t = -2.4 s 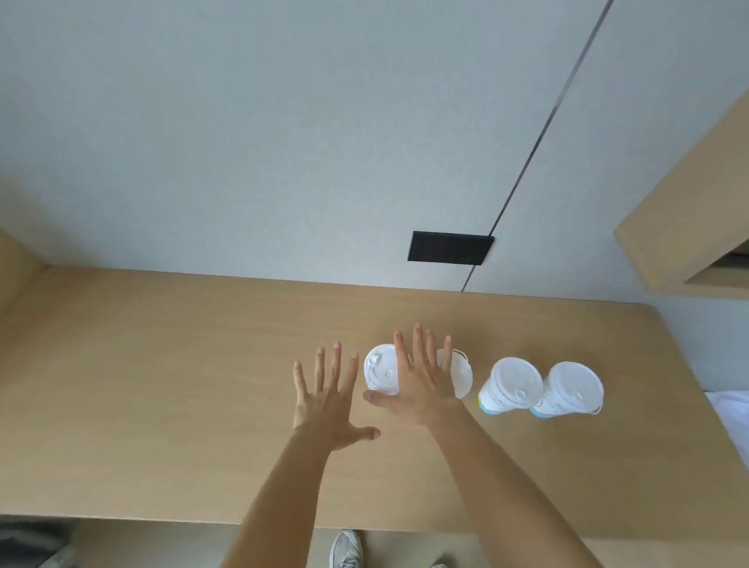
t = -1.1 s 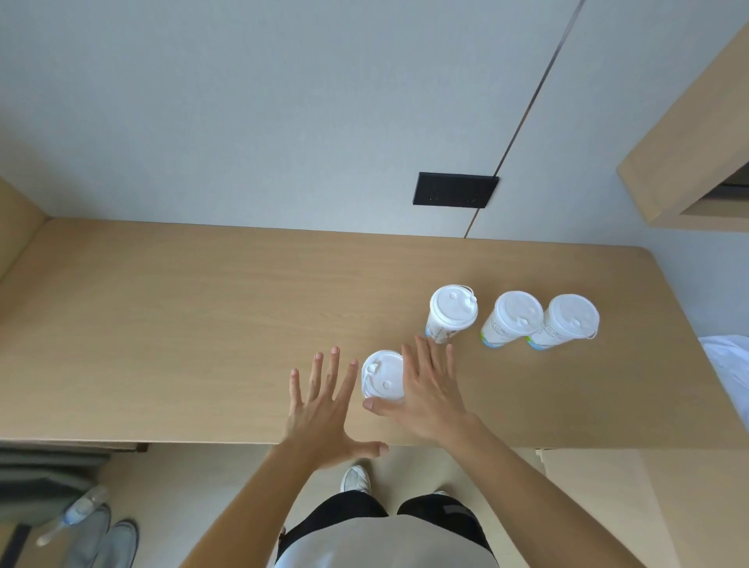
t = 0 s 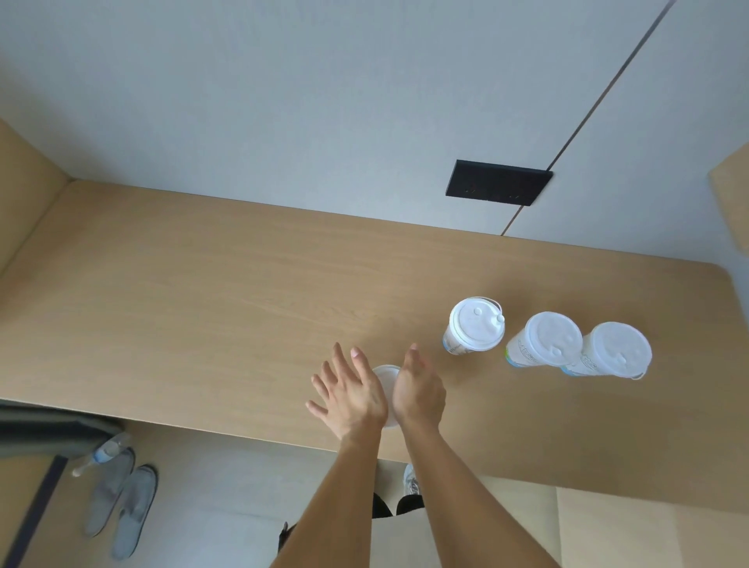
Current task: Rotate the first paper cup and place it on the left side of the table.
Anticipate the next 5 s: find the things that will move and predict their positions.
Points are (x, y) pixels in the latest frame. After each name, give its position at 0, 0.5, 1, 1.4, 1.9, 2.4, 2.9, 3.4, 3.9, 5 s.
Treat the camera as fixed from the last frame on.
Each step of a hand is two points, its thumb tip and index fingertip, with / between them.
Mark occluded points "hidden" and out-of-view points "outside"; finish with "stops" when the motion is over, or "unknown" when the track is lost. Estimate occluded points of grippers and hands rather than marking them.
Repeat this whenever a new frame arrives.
white lidded paper cup: (387, 395) (377, 402) (378, 403) (377, 402) (360, 404) (359, 406) (348, 397) (342, 404) (337, 398) (446, 404)
left hand: (353, 352)/(336, 344) (406, 350)/(388, 305) (347, 350)/(313, 341) (351, 346)/(329, 327) (341, 330)/(326, 308) (327, 357)/(305, 339) (324, 334)/(325, 309) (360, 427)/(323, 368) (362, 428)/(316, 375) (386, 379)/(393, 374)
right hand: (419, 347)/(408, 358) (421, 381)/(426, 401) (376, 337)/(402, 317) (379, 337)/(401, 322) (398, 352)/(417, 359) (366, 337)/(388, 327) (394, 345)/(405, 364) (305, 411)/(316, 354) (303, 404)/(321, 347) (492, 380)/(472, 338)

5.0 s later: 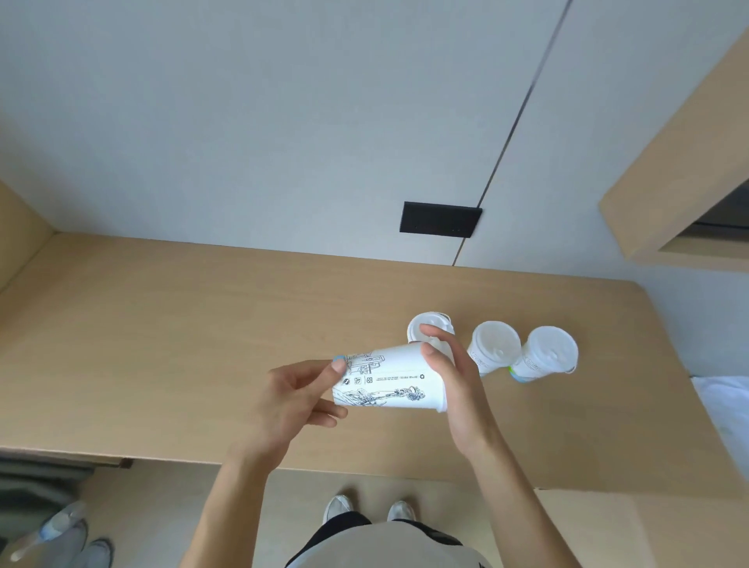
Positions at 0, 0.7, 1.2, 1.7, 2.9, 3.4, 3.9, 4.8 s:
white lidded paper cup: (392, 377) (432, 376) (417, 362) (393, 356) (364, 362) (364, 344) (363, 329) (321, 319)
left hand: (343, 362)/(351, 364) (385, 377)/(379, 354) (379, 356)/(367, 338) (343, 347)/(342, 332) (309, 351)/(314, 329) (400, 390)/(382, 330) (346, 365)/(319, 307) (320, 390)/(306, 337)
right hand: (424, 349)/(413, 327) (473, 349)/(457, 327) (456, 335)/(448, 316) (429, 336)/(422, 313) (396, 338)/(388, 323) unknown

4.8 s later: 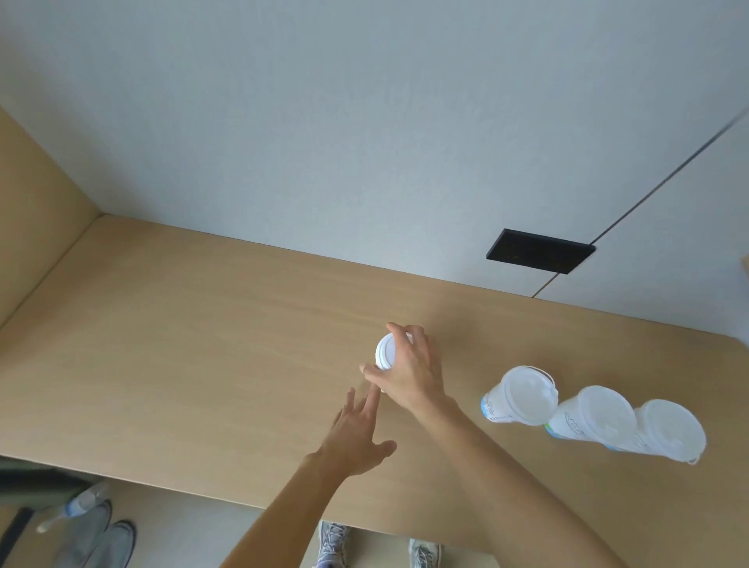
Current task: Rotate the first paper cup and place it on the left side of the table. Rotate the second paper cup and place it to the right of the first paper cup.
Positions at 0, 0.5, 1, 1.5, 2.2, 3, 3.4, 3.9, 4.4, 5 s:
white lidded paper cup: (520, 397) (520, 397) (520, 397) (528, 398) (497, 478) (484, 467) (484, 470) (483, 473) (485, 474) (477, 475)
left hand: (393, 444)/(378, 375) (381, 437)/(362, 373) (481, 425)/(465, 344) (498, 446)/(494, 376) outside/(446, 466) (463, 427)/(418, 433) (454, 426)/(417, 416) (520, 415)/(483, 412) (468, 423)/(428, 405) (498, 416)/(480, 397)
right hand: (362, 364)/(389, 324) (348, 375)/(388, 320) (488, 400)/(521, 332) (508, 424)/(520, 360) (477, 515)/(490, 427) (502, 427)/(507, 396) (496, 414)/(516, 405) (525, 448)/(535, 457) (498, 407)/(510, 396) (519, 432)/(527, 436)

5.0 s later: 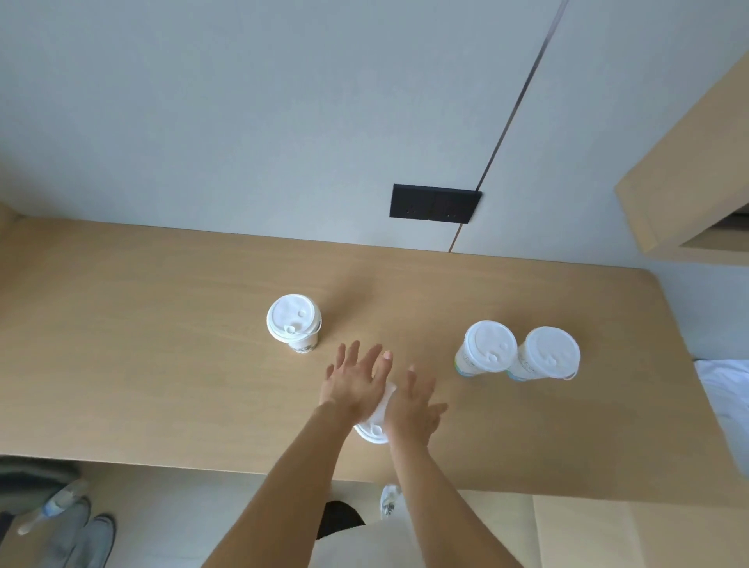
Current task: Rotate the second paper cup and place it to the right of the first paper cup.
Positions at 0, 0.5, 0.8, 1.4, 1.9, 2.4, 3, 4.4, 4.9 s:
white lidded paper cup: (377, 413) (386, 411) (384, 411) (386, 412) (382, 410) (377, 405) (386, 392) (363, 380) (374, 382)
left hand: (387, 355)/(379, 344) (359, 360)/(346, 366) (352, 366)/(336, 361) (394, 349)/(396, 364) (381, 469)/(339, 390) (392, 464)/(356, 390) (340, 381)/(350, 374) (310, 366)/(315, 347) (312, 366)/(320, 348)
right hand: (410, 369)/(428, 375) (396, 345)/(404, 351) (388, 349)/(407, 342) (427, 378)/(435, 399) (356, 401)/(385, 349) (351, 418)/(371, 363) (400, 367)/(403, 354) (396, 365)/(399, 329) (404, 363)/(406, 329)

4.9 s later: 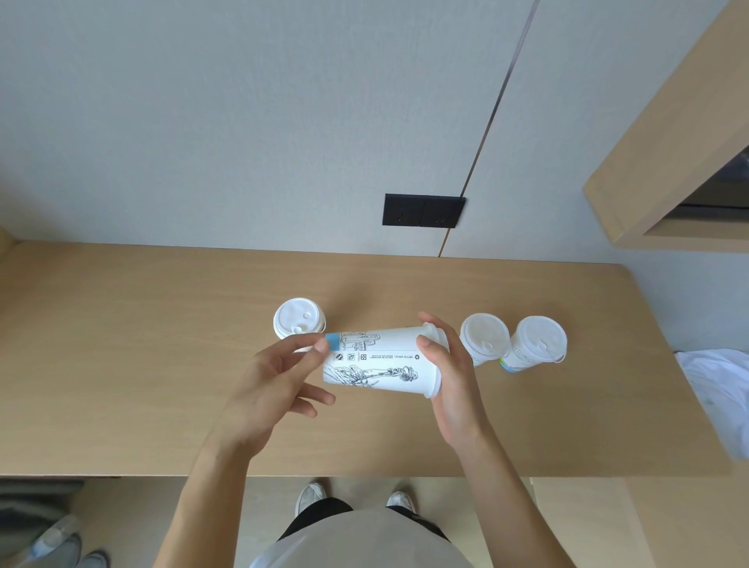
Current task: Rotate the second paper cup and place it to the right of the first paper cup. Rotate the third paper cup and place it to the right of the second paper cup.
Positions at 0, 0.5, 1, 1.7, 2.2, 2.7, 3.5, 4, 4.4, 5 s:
white lidded paper cup: (385, 361) (388, 364) (386, 368) (389, 374) (402, 350) (413, 330) (360, 317) (354, 324) stops
left hand: (329, 348)/(332, 336) (341, 373)/(334, 342) (329, 372)/(331, 345) (342, 372)/(333, 349) (469, 420)/(436, 334) (415, 379)/(370, 304) (381, 393)/(349, 337) (370, 389)/(340, 345) (368, 386)/(338, 344) (356, 399)/(329, 346)
right hand: (412, 341)/(409, 315) (417, 342)/(415, 317) (414, 347)/(415, 319) (420, 353)/(413, 327) unknown

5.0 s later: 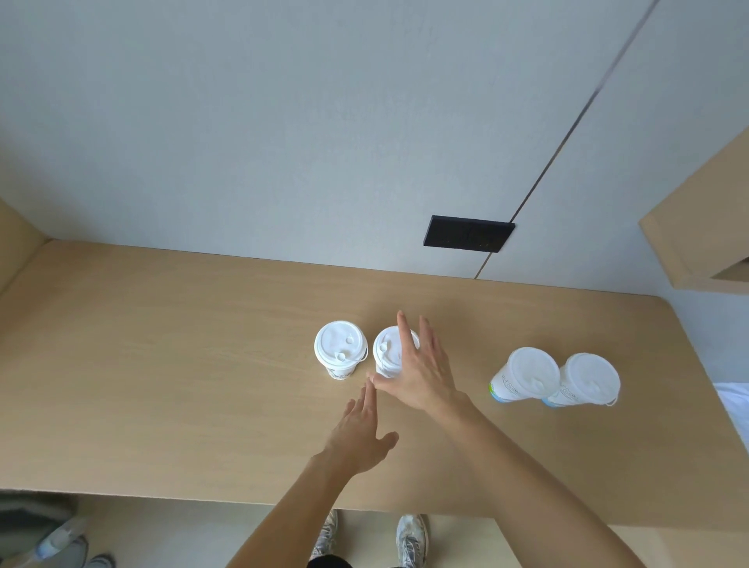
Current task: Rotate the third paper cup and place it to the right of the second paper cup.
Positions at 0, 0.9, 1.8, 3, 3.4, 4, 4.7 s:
white lidded paper cup: (524, 376) (524, 376) (496, 438) (498, 456) (485, 454) (491, 453) (473, 446)
left hand: (397, 433)/(369, 373) (516, 417)/(485, 356) (500, 496)/(475, 434) (479, 400)/(447, 392) (517, 392)/(507, 382) (474, 400)/(449, 396) (524, 405)/(510, 385)
right hand: (369, 374)/(404, 311) (515, 382)/(536, 331) (479, 463)/(489, 402) (507, 392)/(520, 389) (533, 428)/(527, 447) (510, 387)/(510, 390) (521, 432)/(524, 454)

